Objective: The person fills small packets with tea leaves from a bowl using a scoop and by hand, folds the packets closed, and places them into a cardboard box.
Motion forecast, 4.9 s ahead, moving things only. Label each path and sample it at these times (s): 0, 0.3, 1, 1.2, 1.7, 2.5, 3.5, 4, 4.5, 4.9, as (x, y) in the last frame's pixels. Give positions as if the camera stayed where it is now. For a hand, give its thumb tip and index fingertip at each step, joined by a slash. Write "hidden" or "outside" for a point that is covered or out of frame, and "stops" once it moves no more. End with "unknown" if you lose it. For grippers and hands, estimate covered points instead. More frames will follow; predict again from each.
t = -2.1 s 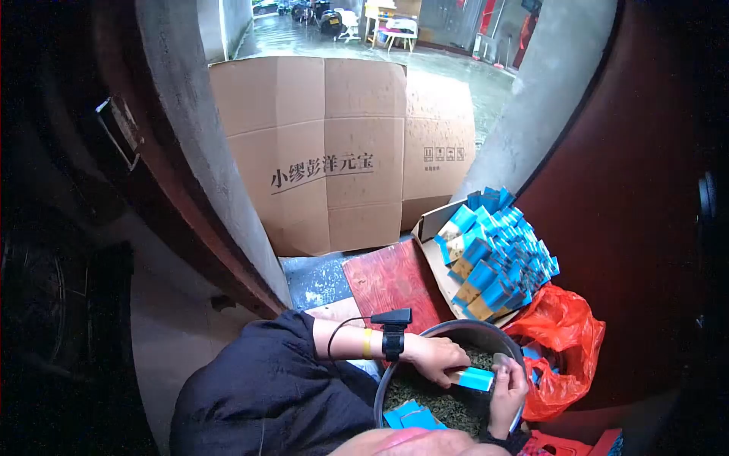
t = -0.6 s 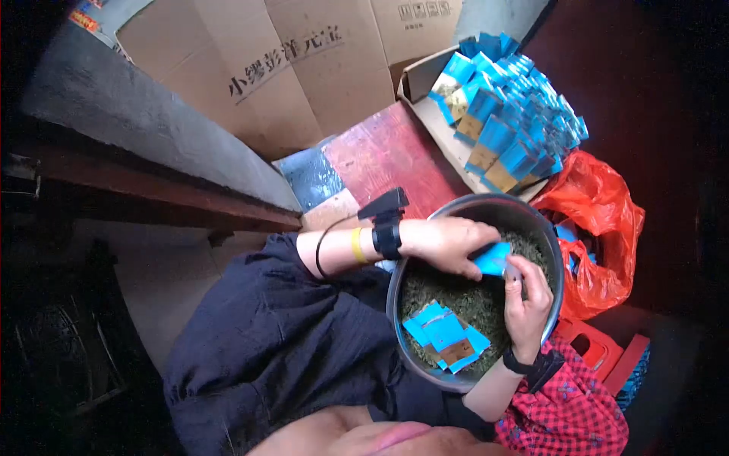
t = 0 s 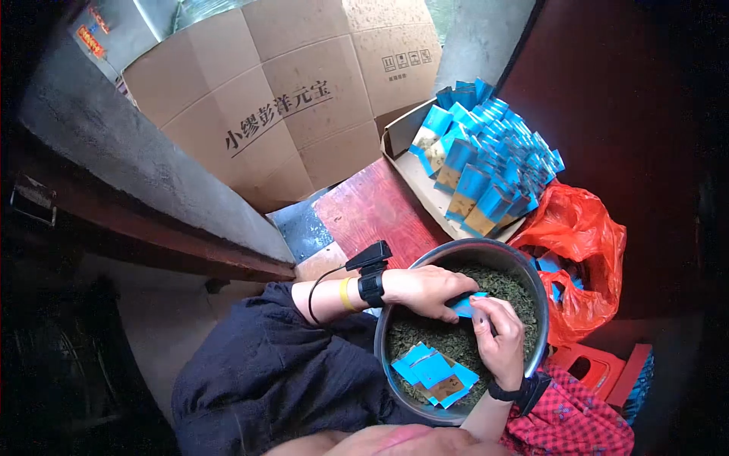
blue tea packet: (467, 306) (470, 300) (468, 304) (468, 304) (469, 304) (466, 306) (472, 288) stops
clear plastic scoop: (481, 318) (490, 309) (488, 310) (486, 310) (486, 304) hidden (489, 301) (491, 296) (517, 287) (485, 288)
left hand: (453, 319)/(475, 291) (458, 317)/(476, 288) (456, 319)/(471, 292) (456, 319)/(470, 291) (457, 316)/(473, 291) (450, 318)/(470, 292) (465, 310)/(476, 276) (463, 310)/(475, 277) (463, 315)/(475, 280) (464, 311)/(479, 274)
right hand: (478, 315)/(477, 304) (490, 306)/(491, 297) (490, 313)/(489, 303) (489, 313)/(489, 303) (493, 312)/(489, 304) (474, 326)/(472, 315) (508, 304)/(514, 296) (500, 301)/(502, 296) (522, 287)/(526, 281) (492, 286)/(489, 285)

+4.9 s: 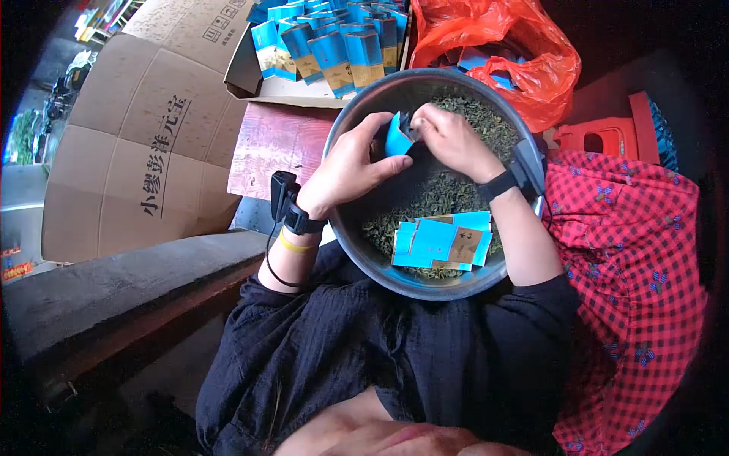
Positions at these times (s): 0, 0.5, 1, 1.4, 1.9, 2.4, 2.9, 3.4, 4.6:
blue tea packet: (396, 137) (404, 144) (407, 148) (404, 142) (397, 138) (396, 143) (398, 142) (398, 137) (392, 133)
clear plastic scoop: (413, 125) (456, 106) (449, 104) (442, 102) (412, 126) (434, 114) (417, 111) hidden (427, 118)
right hand: (421, 119)/(420, 120) (472, 80)/(461, 92) (429, 117)/(430, 115) (463, 95)/(464, 89) (423, 127)/(419, 125) (467, 87)/(459, 93) (447, 106)/(450, 98) (425, 132)/(419, 127) (462, 100)/(459, 93)

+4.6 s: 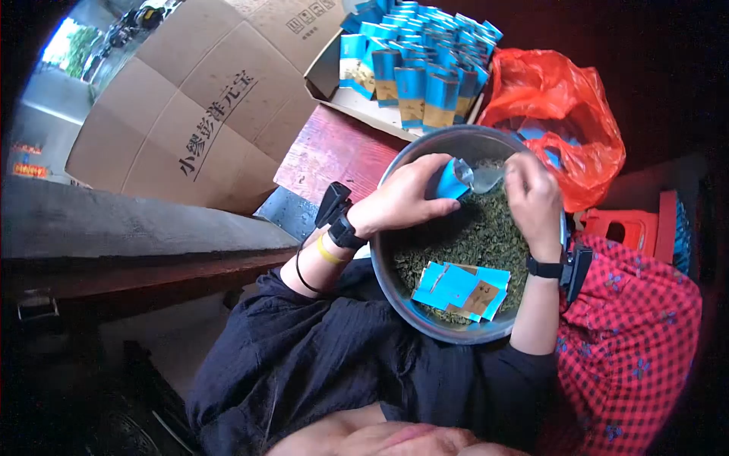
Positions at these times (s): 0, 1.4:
blue tea packet: (451, 180) (475, 173)
left hand: (453, 207)/(450, 158) (448, 193)/(453, 191)
right hand: (519, 170)/(518, 162) (475, 190)/(478, 181)

